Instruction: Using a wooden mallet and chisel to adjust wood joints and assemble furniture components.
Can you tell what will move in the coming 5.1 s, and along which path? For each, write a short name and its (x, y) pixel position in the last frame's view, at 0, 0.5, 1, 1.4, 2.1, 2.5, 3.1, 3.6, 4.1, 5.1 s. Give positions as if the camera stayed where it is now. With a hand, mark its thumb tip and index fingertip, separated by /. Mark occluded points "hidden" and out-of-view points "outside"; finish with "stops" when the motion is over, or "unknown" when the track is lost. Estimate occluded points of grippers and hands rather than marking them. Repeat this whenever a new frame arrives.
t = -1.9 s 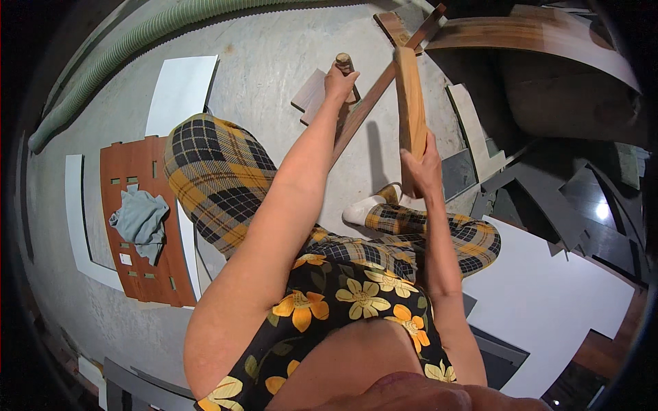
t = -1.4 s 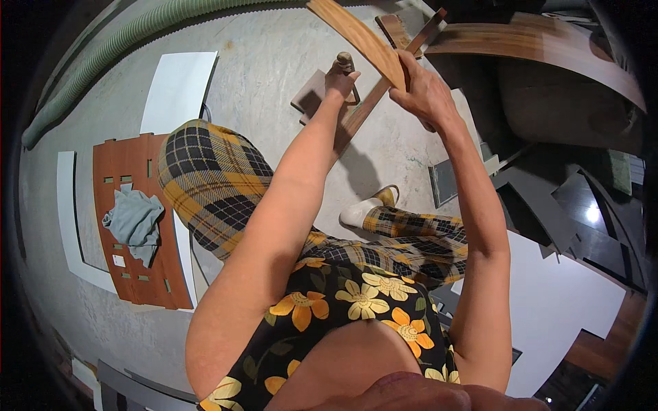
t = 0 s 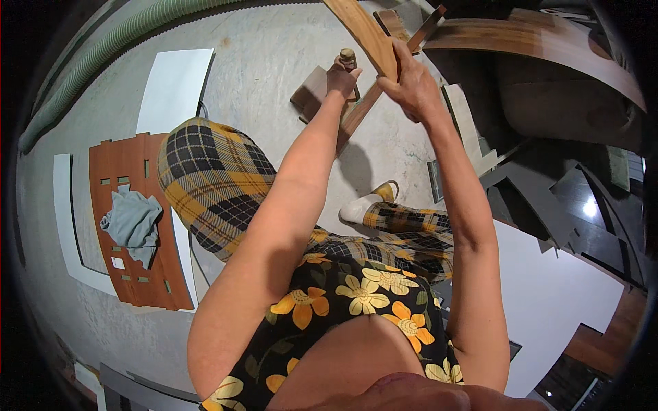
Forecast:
light wooden plank mallet: (376, 49) (369, 64) (374, 63) (385, 64) (375, 62) (370, 66) (369, 64) (371, 70) (380, 68) (384, 71)
left hand: (359, 71)/(345, 61) (358, 68)/(346, 58) (357, 68)/(345, 60) (347, 66)/(335, 64) (354, 72)/(341, 65) (354, 70)/(343, 63) (359, 72)/(347, 62) (361, 71)/(349, 61) (361, 75)/(347, 63) (360, 77)/(348, 66)
right hand: (381, 80)/(389, 44) (380, 89)/(385, 57) (387, 97)/(391, 65) (394, 104)/(400, 72) (387, 103)/(393, 68) (387, 101)/(388, 68) (387, 109)/(391, 75) (389, 102)/(390, 71) (396, 106)/(399, 73) (395, 112)/(401, 74)

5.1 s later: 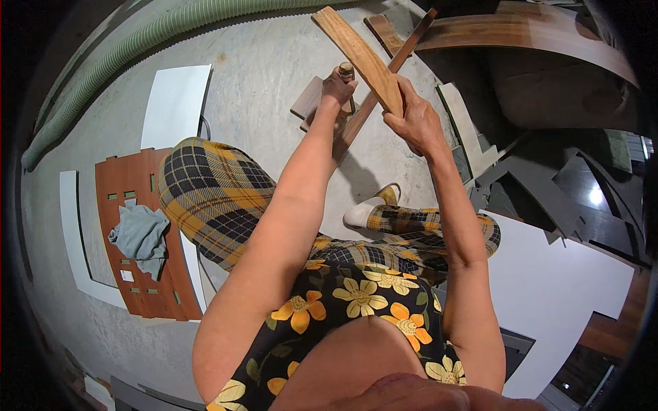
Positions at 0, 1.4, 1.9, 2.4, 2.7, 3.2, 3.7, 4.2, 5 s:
light wooden plank mallet: (377, 76) (374, 75) (392, 82) (388, 88) (388, 68) (395, 94) (418, 134) (414, 127) (394, 127)
wooden-handled chisel: (347, 81) (349, 84) (349, 85) (349, 81) (350, 79) (355, 83) (366, 94) (359, 97) (357, 100)
left hand: (358, 83)/(346, 73) (359, 84)/(347, 75) (359, 84)/(347, 73) (359, 82)/(347, 71) (360, 81)/(347, 70) (362, 84)/(351, 73) (373, 96)/(365, 84) (362, 100)/(359, 89) (361, 102)/(360, 92)
right hand: (390, 115)/(394, 78) (387, 118)/(391, 82) (403, 119)/(406, 86) (401, 117)/(403, 85) (400, 110)/(404, 75) (407, 125)/(410, 96) (416, 167)/(431, 141) (409, 167)/(428, 140) (391, 163)/(409, 134)

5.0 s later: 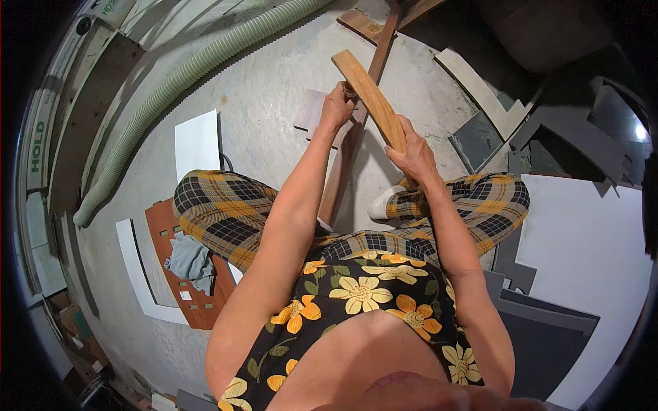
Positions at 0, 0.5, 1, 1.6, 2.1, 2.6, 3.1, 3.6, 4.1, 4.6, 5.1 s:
light wooden plank mallet: (381, 111) (390, 99) (385, 110) (387, 98) (388, 98) (381, 93) (376, 87) (368, 89) (371, 105) (371, 93) (368, 90)
left hand: (353, 98)/(349, 88) (352, 100)/(349, 90) (352, 99)/(350, 88) (350, 96)/(344, 85) (347, 97)/(342, 84) (348, 91)/(341, 80) (347, 89)/(342, 76) (348, 88)/(344, 77) (345, 92)/(342, 81) (346, 100)/(342, 88) (349, 96)/(347, 85)
right hand: (389, 147)/(399, 113) (393, 141)/(409, 106) (390, 148)/(402, 116) (388, 139)/(404, 106) (388, 138)/(406, 106) (384, 137)/(401, 103) (381, 132)/(397, 95) (379, 133)/(390, 98) (380, 142)/(388, 109) (383, 137)/(391, 100) (388, 131)/(390, 94)

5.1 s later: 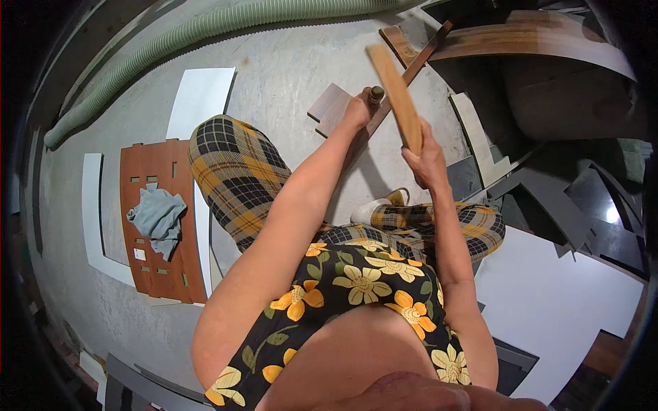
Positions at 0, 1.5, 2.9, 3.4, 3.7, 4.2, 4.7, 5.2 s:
light wooden plank mallet: (402, 107) (392, 122) (402, 112) (384, 125) (385, 133) (403, 115) (390, 122) (399, 123)
wooden-handled chisel: (373, 102) (363, 108) (357, 113) (354, 118) (355, 118) (356, 119) stops
left hand: (370, 105)/(371, 95) (361, 112)/(359, 102) (360, 115)/(358, 105) (359, 117)/(355, 105) (362, 120)/(357, 106) (359, 124)/(353, 110) stops
right hand: (406, 148)/(419, 117) (398, 158)/(407, 126) (402, 156)/(416, 123) (393, 167)/(402, 133) (391, 168)/(400, 137) (399, 162)/(415, 129) (392, 166)/(405, 134) (397, 165)/(412, 134)

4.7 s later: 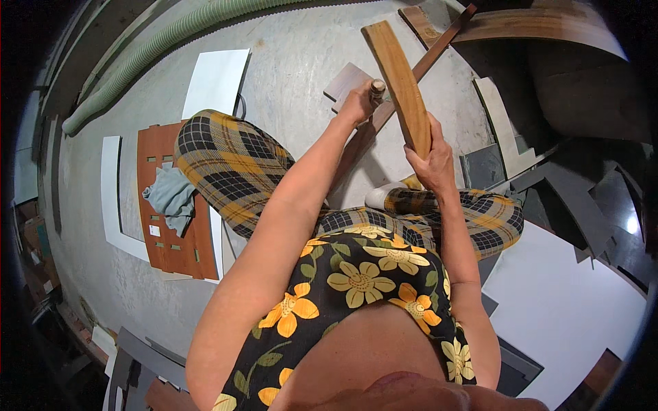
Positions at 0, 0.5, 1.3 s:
light wooden plank mallet: (407, 100) (418, 101) (403, 118)
right hand: (408, 148)/(424, 113) (414, 147)/(431, 114) (405, 154)/(418, 126)

